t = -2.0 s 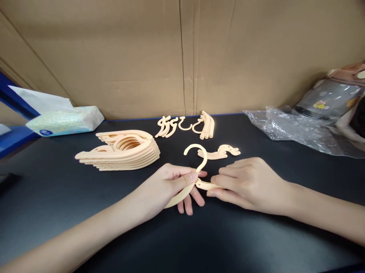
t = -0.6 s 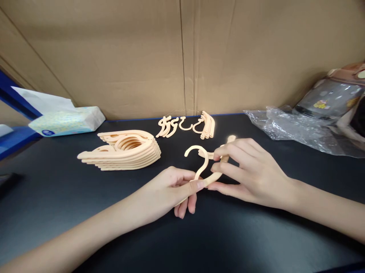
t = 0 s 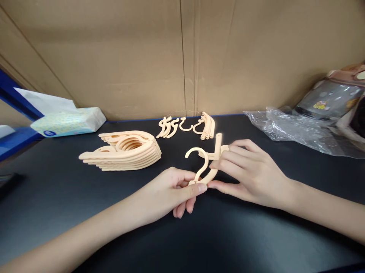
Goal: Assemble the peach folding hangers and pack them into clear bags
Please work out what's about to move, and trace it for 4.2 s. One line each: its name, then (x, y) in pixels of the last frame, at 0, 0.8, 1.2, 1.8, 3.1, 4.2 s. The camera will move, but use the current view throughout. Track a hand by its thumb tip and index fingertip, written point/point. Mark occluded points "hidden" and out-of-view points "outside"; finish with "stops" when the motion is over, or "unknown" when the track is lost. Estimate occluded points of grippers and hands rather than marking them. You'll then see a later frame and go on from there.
peach folding hanger body with hook: (200, 177) (206, 175) (217, 174) (218, 181) (222, 177) (225, 177)
small curved peach hanger extension: (210, 156) (210, 156) (210, 156) (210, 156) (210, 156) (221, 157)
left hand: (212, 187)/(201, 203) (212, 194)/(193, 207) (207, 203)/(199, 201) (201, 191)/(198, 190) (200, 193)/(204, 191) (195, 177)/(199, 177)
right hand: (210, 180)/(215, 170) (209, 188)/(206, 174) (213, 189)/(215, 174) (220, 179)/(223, 183) (225, 164)/(230, 166) (231, 147)/(236, 151)

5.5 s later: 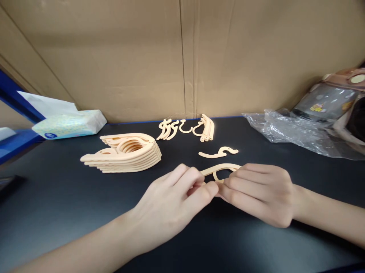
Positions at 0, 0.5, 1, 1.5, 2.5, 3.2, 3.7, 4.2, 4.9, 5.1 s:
peach folding hanger body with hook: (221, 174) (221, 174) (211, 179) (217, 166) (222, 155) (222, 158) (222, 158) (222, 158) (221, 163) (221, 163)
small curved peach hanger extension: (219, 182) (213, 188) (195, 171) (192, 171) (193, 177) (191, 176) (192, 176) (192, 178) (193, 182) (193, 183)
left hand: (201, 190)/(211, 187) (211, 198)/(204, 198) (192, 175)/(191, 185) (191, 176)/(184, 185) (192, 181)/(183, 192) (190, 180)/(185, 188) (186, 181)/(186, 187) (201, 182)/(186, 187) (202, 185)/(184, 186) (201, 187)/(183, 188)
right hand: (222, 192)/(229, 199) (224, 198)/(218, 196) (210, 195)/(213, 191) (212, 185)/(212, 181) (217, 173)/(217, 177) (216, 176)/(217, 178) (215, 178)/(215, 178) (214, 180)/(214, 178) (216, 184)/(218, 183) (215, 187)/(216, 185)

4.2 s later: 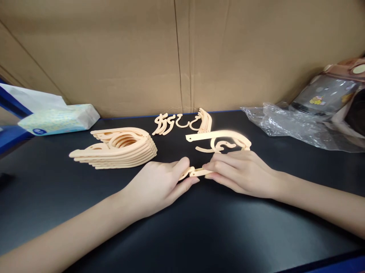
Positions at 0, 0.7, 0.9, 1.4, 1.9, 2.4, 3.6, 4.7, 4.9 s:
peach folding hanger body with hook: (218, 152) (218, 157) (217, 157) (215, 163) (215, 162) (215, 164) (214, 164) (213, 164) (212, 161)
small curved peach hanger extension: (186, 173) (187, 178) (188, 178) (188, 180) (189, 182) (189, 184) (188, 184) hidden hidden
left hand: (196, 177)/(180, 182) (197, 180)/(179, 182) (196, 182)/(178, 183) (197, 184)/(178, 185) (196, 184)/(179, 186) (196, 184)/(179, 186) (196, 185)/(180, 188) (194, 190)/(187, 196) (193, 189)/(186, 194)
right hand: (209, 174)/(210, 172) (211, 179)/(214, 178) (211, 182)/(212, 180) (212, 183)/(216, 186) (211, 183)/(212, 183) (212, 183)/(211, 184) (212, 183)/(211, 185) (209, 189)/(210, 186) (211, 187)/(209, 175)

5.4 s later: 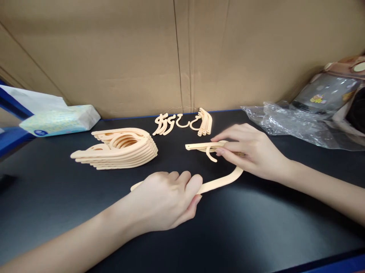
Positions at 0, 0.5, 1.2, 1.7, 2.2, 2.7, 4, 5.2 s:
peach folding hanger body with hook: (218, 163) (218, 167) (220, 167) (220, 166) (213, 163) (210, 165) (187, 178) (185, 181)
small curved peach hanger extension: (165, 190) (171, 184) (207, 188) (202, 196) (196, 167) (195, 160) (197, 165) (192, 162)
small curved peach hanger extension: (218, 144) (218, 144) (218, 144) (218, 144) (218, 144) (218, 144) (218, 144) (231, 157)
left hand: (195, 191)/(186, 195) (187, 206)/(190, 206) (189, 188)/(208, 181) (206, 220)/(201, 194) (192, 172)/(199, 160) (189, 166)/(180, 169) (181, 169)/(187, 170) (169, 169)/(182, 170)
right hand: (218, 151)/(213, 153) (217, 154)/(214, 157) (216, 152)/(212, 154) (216, 151)/(207, 149) (216, 160)/(206, 158) (212, 168)/(205, 162) (208, 184)/(204, 178) (223, 148)/(228, 150)

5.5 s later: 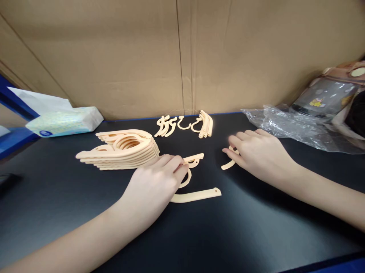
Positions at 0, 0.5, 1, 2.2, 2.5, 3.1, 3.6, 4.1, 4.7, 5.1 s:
peach folding hanger body with hook: (186, 182) (189, 189) (193, 180) (193, 179) (194, 176) (193, 174) (195, 173) (196, 174) (197, 175) (198, 176)
small curved peach hanger extension: (233, 157) (223, 157) (223, 158) (219, 156) (217, 161) (224, 165) (222, 165) (223, 166) (223, 169) (224, 175)
left hand: (168, 169)/(181, 172) (200, 198)/(201, 184) (196, 186)/(195, 189) (198, 184)/(194, 187) (196, 180)/(193, 184) (196, 180)/(195, 181) (197, 180)/(196, 185) (197, 182)/(197, 183) (198, 185)/(200, 184) (199, 186)/(200, 186)
right hand: (228, 148)/(239, 152) (232, 156)/(225, 160) (219, 162)/(221, 161) (217, 160)/(216, 163) (215, 164)/(216, 170) (219, 170)/(234, 174) (215, 167)/(226, 177) (208, 181)/(224, 180) (210, 178)/(225, 183) (212, 178)/(223, 181)

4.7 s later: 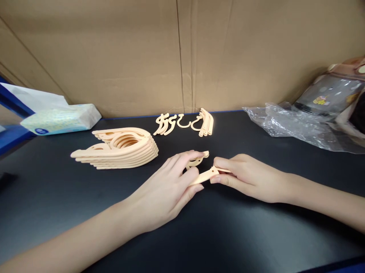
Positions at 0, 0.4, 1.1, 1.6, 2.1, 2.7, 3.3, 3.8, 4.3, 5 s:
peach folding hanger body with hook: (197, 175) (198, 177) (187, 179) (188, 175) (186, 177) (180, 192) (194, 179) (201, 174) (213, 176) (206, 168)
small curved peach hanger extension: (195, 162) (196, 164) (192, 157) (190, 153) (190, 154) (190, 156) (194, 155) (195, 155) (193, 173) (187, 176)
small curved peach hanger extension: (224, 170) (225, 176) (235, 175) (224, 161) (209, 179) (196, 198) (209, 172) (210, 159) (200, 162) (189, 159)
left hand: (197, 186)/(200, 185) (199, 187)/(200, 187) (208, 201)/(196, 179) (186, 173)/(193, 176) (207, 192)/(191, 176) (195, 168)/(193, 175) (189, 160)/(197, 167) (182, 168)/(197, 161) (203, 191)/(202, 159) (202, 188)/(198, 152)
right hand: (210, 178)/(226, 184) (212, 179)/(224, 181) (224, 189)/(233, 191) (224, 158)/(209, 148) (210, 180)/(211, 176) (212, 244)/(197, 198) (220, 173)/(207, 174) (223, 153)/(212, 155) (223, 164)/(213, 169) (216, 168)/(231, 170)

